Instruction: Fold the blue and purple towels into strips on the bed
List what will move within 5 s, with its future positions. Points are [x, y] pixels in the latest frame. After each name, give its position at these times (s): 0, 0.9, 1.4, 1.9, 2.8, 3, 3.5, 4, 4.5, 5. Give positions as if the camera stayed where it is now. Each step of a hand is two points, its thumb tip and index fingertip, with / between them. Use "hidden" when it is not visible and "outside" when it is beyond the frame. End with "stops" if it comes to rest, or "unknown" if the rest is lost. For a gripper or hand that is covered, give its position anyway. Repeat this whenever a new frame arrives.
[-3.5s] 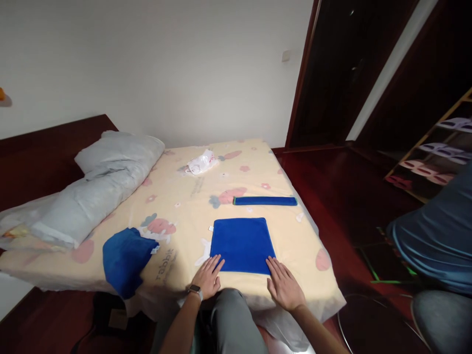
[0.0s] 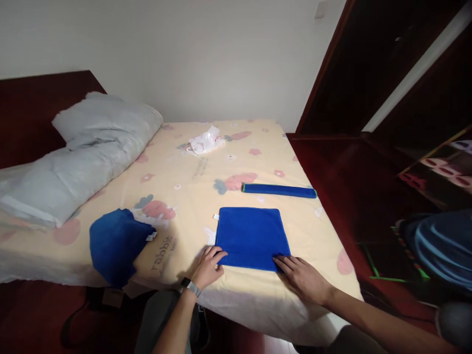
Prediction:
left hand: [217, 266]/[229, 255] [219, 256]/[224, 248] [220, 247]/[221, 235] [218, 248]/[220, 240] [246, 261]/[248, 245] [242, 261]/[244, 243] [238, 252]/[240, 240] unknown
right hand: [285, 276]/[271, 259] [288, 262]/[281, 255] [280, 258]/[281, 252] unknown

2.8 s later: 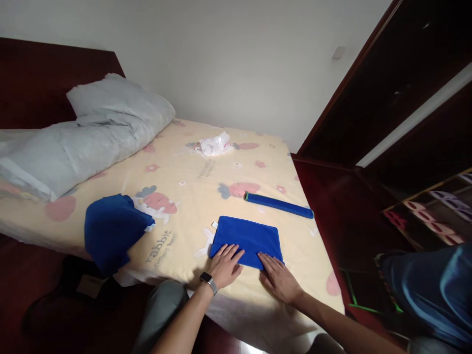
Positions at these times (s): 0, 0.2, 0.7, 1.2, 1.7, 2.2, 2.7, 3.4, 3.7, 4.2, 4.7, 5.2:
left hand: [243, 267]/[247, 251] [239, 266]/[243, 248] [237, 256]/[239, 244] unknown
right hand: [262, 275]/[256, 255] [268, 275]/[263, 253] [264, 273]/[262, 251] [220, 255]/[216, 240] [216, 227]/[213, 215] [258, 235]/[255, 223] [277, 225]/[273, 215] [276, 276]/[274, 255] [277, 274]/[275, 254] [284, 267]/[280, 259] [283, 255]/[280, 257] [286, 256]/[285, 241]

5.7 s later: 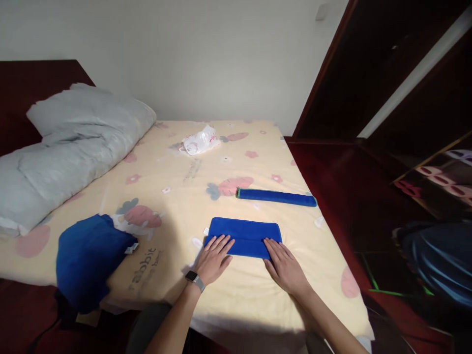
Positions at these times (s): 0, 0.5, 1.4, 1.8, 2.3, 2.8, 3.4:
blue towel: [244, 238] [244, 239] [246, 231] [247, 229] [246, 224] [258, 218] [290, 207]
left hand: [232, 257]/[237, 240] [208, 253]/[221, 242] [212, 229]/[210, 217] [228, 237]/[234, 223] [216, 224]/[221, 215] [228, 206]/[222, 201] [259, 203]/[254, 197]
right hand: [265, 261]/[263, 240] [277, 261]/[268, 241] [278, 239]/[281, 229] [268, 243]/[265, 228] [274, 234]/[269, 221] [294, 216]/[292, 213] [318, 213]/[317, 206]

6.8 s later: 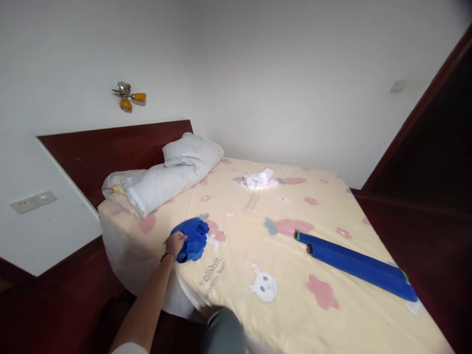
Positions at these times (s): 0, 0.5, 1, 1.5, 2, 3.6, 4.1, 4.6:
blue towel: [192, 236] [203, 199] [306, 329] outside outside [314, 312] [314, 324] [311, 328]
left hand: [187, 236]/[184, 237] [201, 168]/[199, 170] [332, 264]/[328, 255] outside [234, 316]/[212, 301] [211, 281]/[217, 280] [227, 258]/[228, 256] [248, 242]/[243, 240]

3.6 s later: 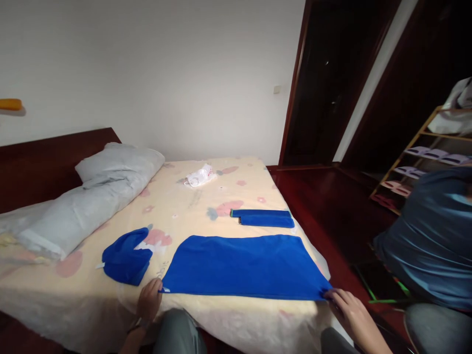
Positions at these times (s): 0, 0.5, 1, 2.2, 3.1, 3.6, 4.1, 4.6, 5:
blue towel: [245, 267] [244, 276] [247, 280] [250, 272] [238, 269] [211, 274] [208, 270] [185, 260] [269, 278]
left hand: [160, 290]/[166, 286] [170, 260]/[172, 259] [192, 238]/[189, 238] [191, 228]/[191, 229] [283, 290]/[285, 293] [169, 295]/[172, 294] [164, 292]/[166, 302] [143, 281]/[138, 290] [186, 302]/[184, 265]
right hand: [329, 302]/[322, 298] [320, 268]/[318, 272] [292, 240]/[298, 244] [302, 232]/[303, 234] [286, 221]/[283, 223] [193, 231]/[194, 233] [180, 239]/[185, 240] [213, 212]/[214, 212] [281, 235]/[274, 225]

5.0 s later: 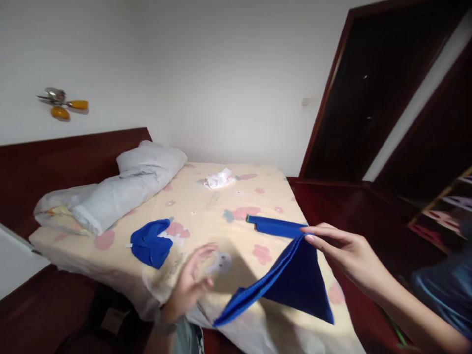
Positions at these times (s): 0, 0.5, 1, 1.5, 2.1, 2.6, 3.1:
blue towel: [291, 281] [324, 330] [279, 325] [265, 291] [256, 272] [255, 265] [255, 264]
left hand: [216, 284]/[213, 254] [286, 335]/[292, 336] [190, 272]/[186, 264] [197, 256]/[194, 253] [236, 224]/[235, 224] [224, 301]/[228, 287] [218, 290]/[225, 289]
right hand: [310, 242]/[301, 232] [344, 280]/[328, 269] [397, 314]/[364, 287] unknown

